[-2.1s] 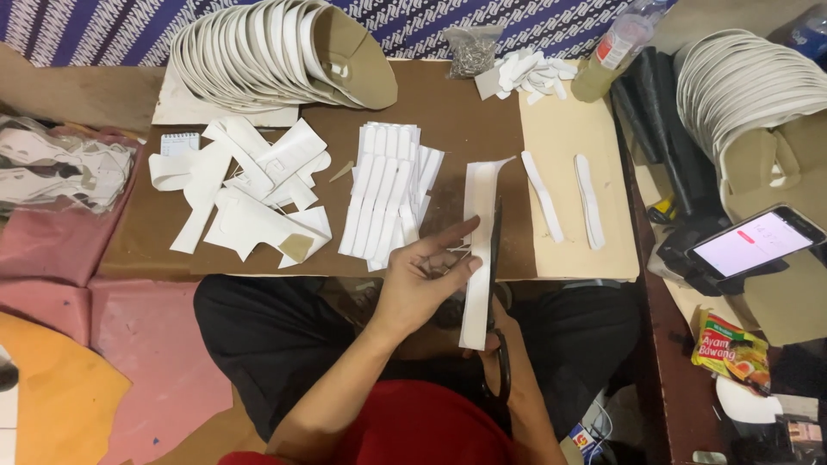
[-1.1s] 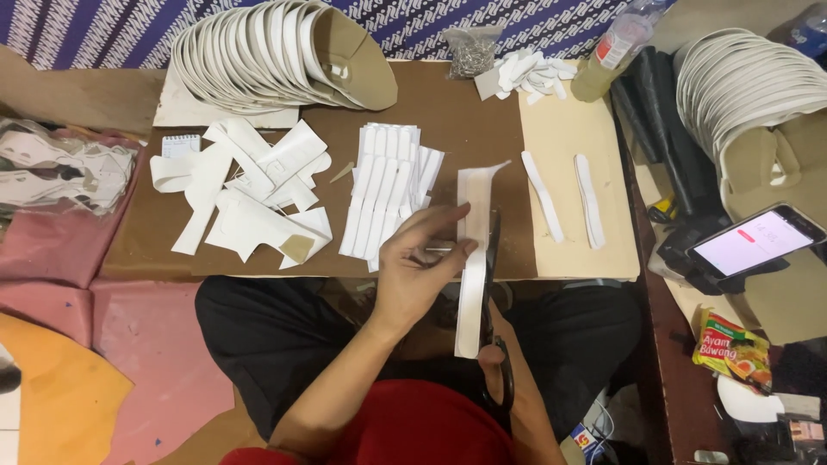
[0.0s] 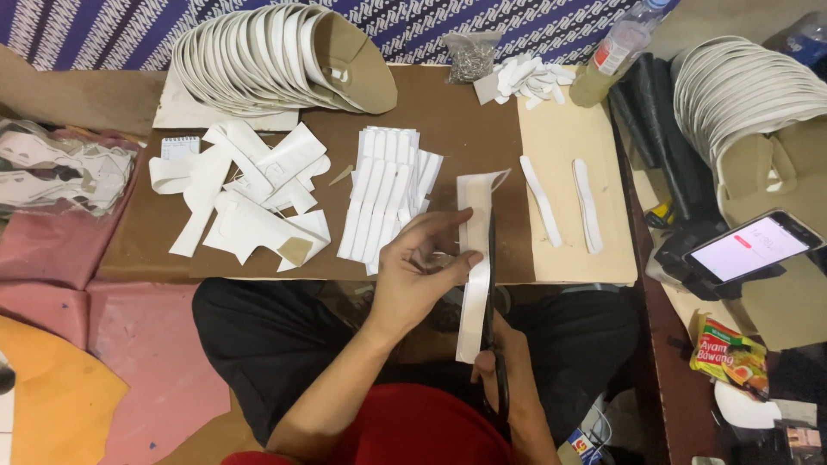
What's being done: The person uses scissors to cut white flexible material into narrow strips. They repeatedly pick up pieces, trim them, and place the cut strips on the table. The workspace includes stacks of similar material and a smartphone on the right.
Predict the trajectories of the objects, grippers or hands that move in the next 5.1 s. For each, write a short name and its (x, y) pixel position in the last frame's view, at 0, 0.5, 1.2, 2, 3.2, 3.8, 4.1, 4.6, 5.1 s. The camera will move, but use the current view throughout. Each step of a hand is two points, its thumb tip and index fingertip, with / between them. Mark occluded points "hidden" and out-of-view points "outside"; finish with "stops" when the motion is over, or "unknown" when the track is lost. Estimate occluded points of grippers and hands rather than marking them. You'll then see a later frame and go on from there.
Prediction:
white flexible strip: (476, 267) (482, 288) (481, 287) (451, 235) (469, 264) (475, 268) (475, 268) (473, 267) (462, 265)
left hand: (477, 256)/(469, 215) (483, 260)/(482, 217) (484, 264)/(483, 221) (463, 239)/(475, 252) (487, 265)/(473, 286) (494, 270)/(486, 289) (493, 269)/(484, 291) (492, 271)/(482, 292) (484, 280)/(471, 295)
right hand: (481, 351)/(469, 298) (494, 364)/(455, 316) (473, 338)/(468, 314) (491, 362)/(467, 340) (488, 355)/(457, 298) (499, 368)/(452, 332) (499, 339)/(468, 295) (509, 367)/(462, 344) (510, 373)/(462, 339)

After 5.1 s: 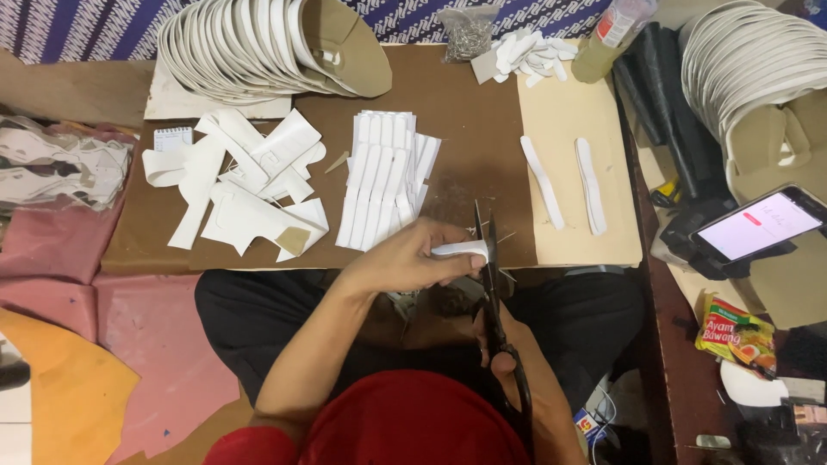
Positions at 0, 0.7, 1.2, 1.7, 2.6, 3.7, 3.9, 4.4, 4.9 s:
large black scissors: (494, 304) (497, 310) (505, 294) (488, 290) (487, 304) (486, 305) (488, 303) (529, 281) (490, 293)
white flexible strip: (460, 249) (458, 244) (481, 211) (467, 202) (475, 202) (475, 204) (473, 202) (485, 210) (464, 232)
left hand: (483, 264)/(470, 279) (476, 268)/(452, 274) (467, 193)/(457, 169) (481, 236)/(469, 202) (478, 243)/(478, 193) (480, 247)/(478, 189) (480, 247)/(476, 189) (486, 269)/(480, 195) (466, 232)/(461, 180)
right hand: (510, 357)/(462, 324) (512, 361)/(470, 329) (532, 331)/(479, 342) (498, 339)/(456, 327) (498, 350)/(474, 352) (493, 350)/(468, 348) (489, 343)/(475, 356) (487, 305)/(487, 304) (492, 333)/(465, 305)

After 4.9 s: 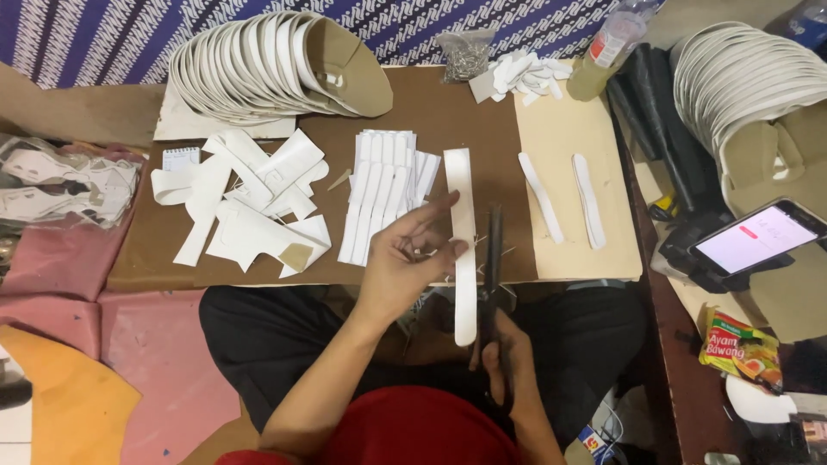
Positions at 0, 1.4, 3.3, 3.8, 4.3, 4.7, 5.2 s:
large black scissors: (490, 307) (500, 310) (497, 308) (499, 314) (500, 319) stops
white flexible strip: (463, 247) (484, 299) (487, 258) (476, 268) (460, 264) (453, 259) (463, 257)
left hand: (465, 247)/(459, 196) (486, 266)/(488, 215) (489, 252)/(487, 265) (489, 263)/(487, 270) (486, 267)/(476, 272) (477, 273)/(452, 277) (486, 277)/(456, 272)
right hand: (492, 347)/(466, 319) (486, 335)/(465, 335) (507, 356)/(466, 336) (513, 338)/(473, 329) (506, 353)/(475, 346) (522, 370)/(489, 368) (523, 367)/(472, 346)

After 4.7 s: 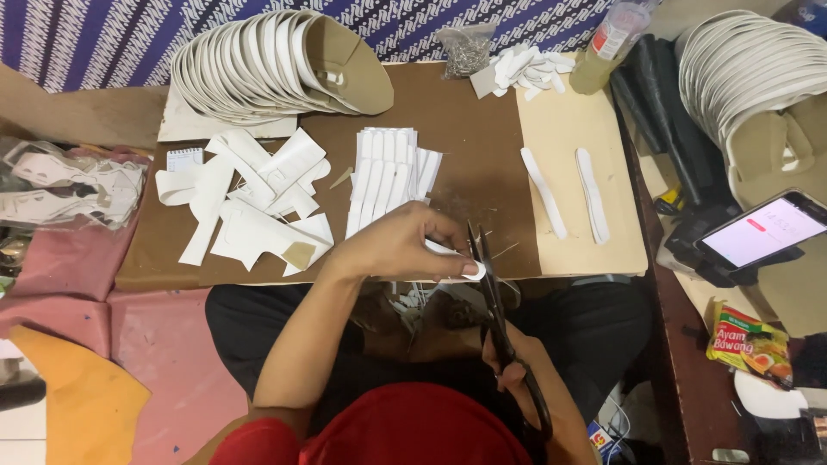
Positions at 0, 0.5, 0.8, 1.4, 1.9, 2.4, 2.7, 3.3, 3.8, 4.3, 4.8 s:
large black scissors: (499, 323) (499, 318) (501, 321) (508, 274) (485, 232) (489, 236) (489, 236) (489, 236) (489, 236) (484, 219) (511, 210)
white flexible strip: (452, 256) (462, 253) (462, 252) (447, 266) (475, 234) (546, 184) (543, 184) (544, 179) (544, 180) (545, 187) (545, 187)
left hand: (476, 269)/(452, 274) (486, 273)/(455, 268) (483, 274)/(463, 269) (459, 214)/(437, 228) (481, 202)/(481, 194) (540, 162)/(533, 164) (536, 164)/(528, 167) (536, 175)/(535, 173) (515, 171)/(512, 171) (462, 245)/(455, 219) (485, 268)/(466, 235)
right hand: (523, 366)/(491, 365) (524, 363)/(473, 343) (529, 364)/(482, 357) (494, 287)/(501, 285) (486, 239)/(501, 229) (559, 204)/(557, 202) (554, 201)/(558, 195) (537, 197)/(551, 191) (540, 199)/(558, 189) (491, 249)/(506, 227) (510, 240)/(523, 216)

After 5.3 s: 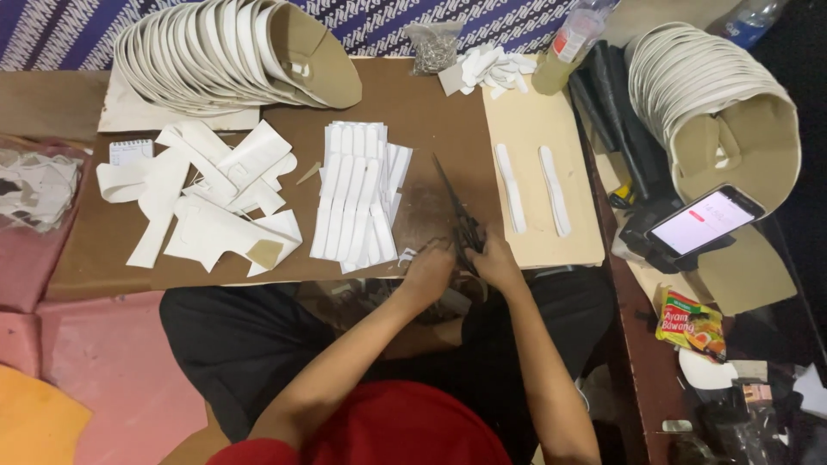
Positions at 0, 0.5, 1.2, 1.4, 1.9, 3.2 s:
large black scissors: (463, 222) (454, 200) (461, 195) stops
white flexible strip: (510, 189) (510, 189) (506, 174) (502, 172) (504, 176) (552, 170)
narrow white rounded strip: (512, 190) (512, 190) (506, 178) (505, 202) (510, 210) (513, 188)
left hand: (451, 272)/(449, 254) (447, 302)/(457, 276) (465, 214)/(466, 211) (493, 181)/(489, 177) (505, 170)/(508, 165) (512, 178)/(502, 184)
right hand: (461, 247)/(476, 228) (454, 211)/(472, 202) (500, 188)/(515, 178) (497, 190)/(514, 178) (506, 193)/(518, 182) (549, 193)/(558, 184)

